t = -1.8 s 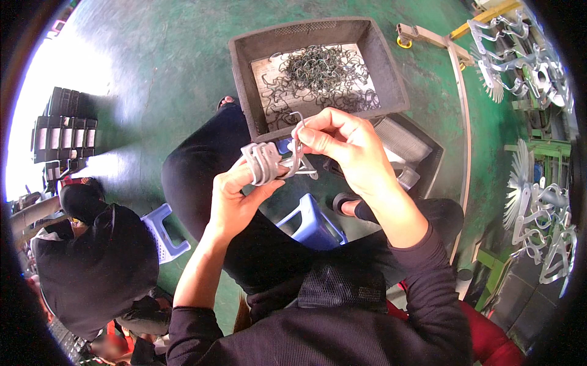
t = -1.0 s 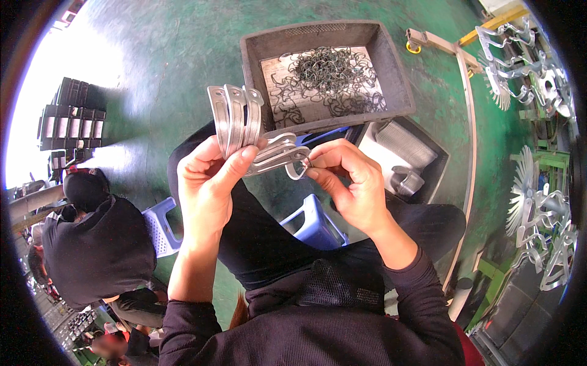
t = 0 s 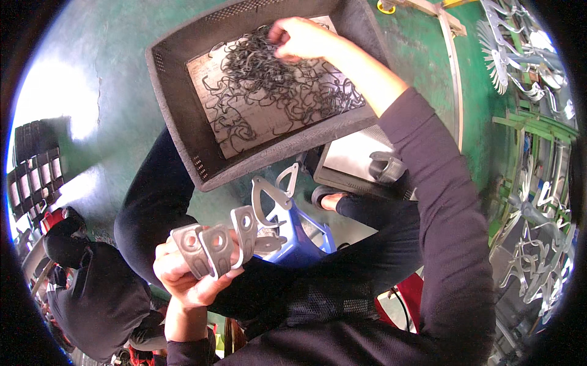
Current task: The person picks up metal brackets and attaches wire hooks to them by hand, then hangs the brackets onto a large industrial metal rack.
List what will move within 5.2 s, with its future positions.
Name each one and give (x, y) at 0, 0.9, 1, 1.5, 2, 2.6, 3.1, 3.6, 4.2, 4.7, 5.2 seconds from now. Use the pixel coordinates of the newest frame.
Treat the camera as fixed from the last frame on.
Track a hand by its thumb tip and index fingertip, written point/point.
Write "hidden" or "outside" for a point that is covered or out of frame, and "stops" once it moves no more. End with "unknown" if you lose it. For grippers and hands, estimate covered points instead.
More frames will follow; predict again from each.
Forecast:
bunch of silver metal brackets: (222, 245) (225, 250) (225, 246) (237, 250) (210, 260) (204, 295) (213, 303) (200, 310) (191, 309) (191, 293) (209, 295)
wire S-hook: hidden (322, 66) (323, 64) (267, 258) (305, 306) (284, 272) (268, 295) (253, 282) (252, 278) (251, 284) hidden
wire S-hook: hidden hidden hidden hidden hidden hidden hidden hidden hidden (316, 48) (242, 332)
left hand: (235, 268)/(225, 256) (240, 273)/(229, 263) (241, 273)/(232, 260) (245, 273)/(241, 263) (204, 276)/(217, 247) (215, 313)/(201, 289) (216, 335)/(205, 330) (189, 338)/(186, 320) (177, 333)/(186, 315) (193, 329)/(184, 303) (224, 313)/(217, 304)
right hand: (278, 59)/(272, 36) (329, 69)/(329, 64) (330, 68)/(330, 62) (283, 260)/(302, 225) (315, 316)/(357, 310) (295, 270)/(326, 286) (374, 54)/(369, 45) (333, 48)/(322, 50) (326, 44)/(327, 42) (319, 52)/(320, 45) (230, 350)/(227, 293)

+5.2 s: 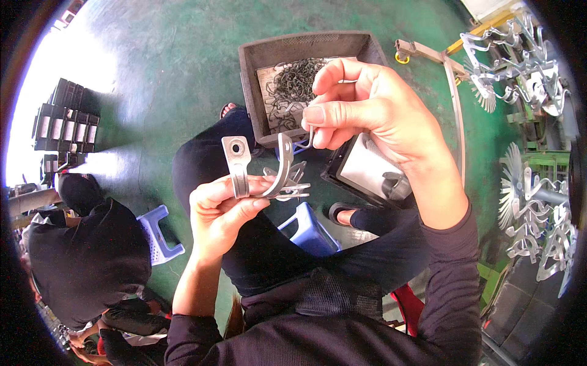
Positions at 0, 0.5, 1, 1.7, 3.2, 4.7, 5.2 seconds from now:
bunch of silver metal brackets: (261, 176) (275, 193) (255, 179) (327, 187) (244, 180) (239, 154) (244, 152)
wire S-hook: (311, 131) (315, 156) (359, 202) (335, 198) hidden hidden (217, 193)
tangled clump of dark wire hooks: (297, 81) (297, 81) (297, 81) (297, 81) (297, 81) (297, 81) (316, 93)
left hand: (263, 205)/(265, 186) (270, 222)/(275, 195) (235, 164)/(252, 132) (224, 237)/(241, 143) (120, 259)/(143, 255) (110, 212)/(144, 220) (116, 202)/(149, 204)
right hand: (313, 109)/(319, 91) (331, 166)/(353, 145) (372, 219)/(416, 202) (444, 128)/(452, 123) (342, 83)/(337, 79) (332, 79)/(324, 67) (343, 103)/(334, 99)

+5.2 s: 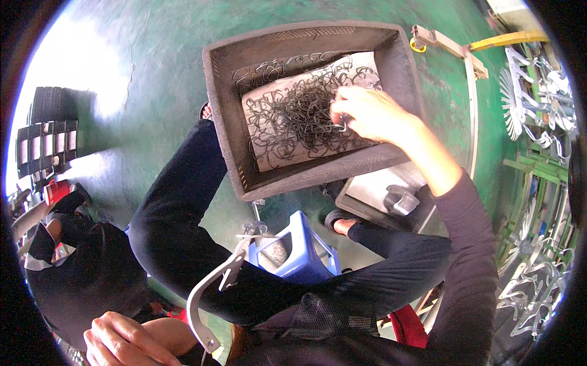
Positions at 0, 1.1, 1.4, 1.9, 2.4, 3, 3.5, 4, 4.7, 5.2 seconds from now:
bunch of silver metal brackets: (216, 274) (202, 274) (186, 264) (196, 265) (196, 268) (190, 266) (184, 309) outside outside outside
wire S-hook: (204, 357) (200, 359) (194, 355) (190, 350) (196, 353) (185, 344) (198, 341) hidden hidden hidden
wire S-hook: hidden hidden hidden hidden hidden hidden (302, 97) hidden hidden outside
tangled clump of dark wire hooks: (314, 114) (307, 114) (340, 112) (375, 145) stops
pale cardboard liner sheet: (307, 119) (307, 119) (307, 119) (302, 125) (303, 125) (305, 120) (284, 158) stops
right hand: (350, 124)/(339, 118) (327, 118)/(311, 112) (360, 108)/(354, 103) (320, 101)/(310, 98) (286, 77)/(286, 73) (284, 78)/(293, 72) (305, 97)/(309, 87) unknown

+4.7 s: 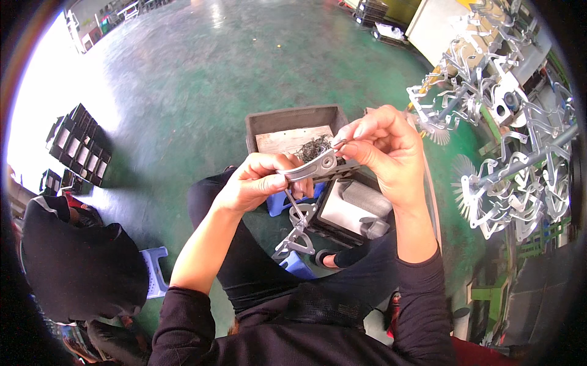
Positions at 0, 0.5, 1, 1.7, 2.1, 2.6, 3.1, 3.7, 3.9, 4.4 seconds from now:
bunch of silver metal brackets: (305, 172) (327, 187) (378, 184) (431, 181) (457, 175) (500, 146) (504, 111) (524, 34) (527, 35) hidden
wire S-hook: (338, 145) (366, 166) (391, 126) (430, 113) (462, 106) (513, 81) (522, 46) hidden hidden hidden
left hand: (279, 183)/(291, 189) (297, 191)/(314, 201) (372, 156)/(376, 130) (417, 117)/(417, 114) (456, 109)/(457, 103) (508, 89)/(507, 71) (518, 53)/(511, 35) unknown
right hand: (347, 148)/(364, 135) (373, 164)/(392, 154) (409, 136)/(429, 134) (448, 120)/(457, 113) (475, 111)/(470, 113) (524, 80)/(518, 81) (542, 119)/(540, 111) (387, 244)/(391, 242) (388, 250)/(392, 247) (392, 247)/(396, 245)

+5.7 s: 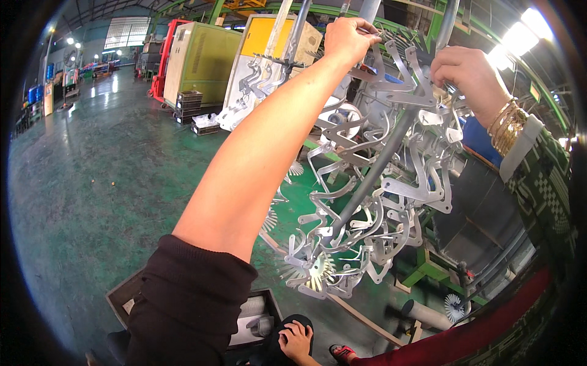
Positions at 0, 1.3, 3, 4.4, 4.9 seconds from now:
bunch of silver metal brackets: (371, 75) (329, 186) (381, 81) (385, 81) (386, 81)
left hand: (378, 42)/(374, 35) (367, 40)/(362, 35) (386, 47)/(382, 41) stops

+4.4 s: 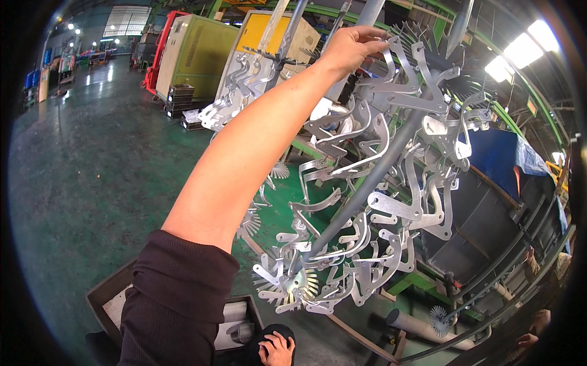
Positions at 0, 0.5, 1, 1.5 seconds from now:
left hand: (386, 47)/(387, 37) (384, 50)/(382, 36) (278, 22)/(286, 12) outside
right hand: (261, 348)/(263, 345) (262, 349)/(264, 345) (240, 358)/(241, 355) (213, 365)/(213, 364)

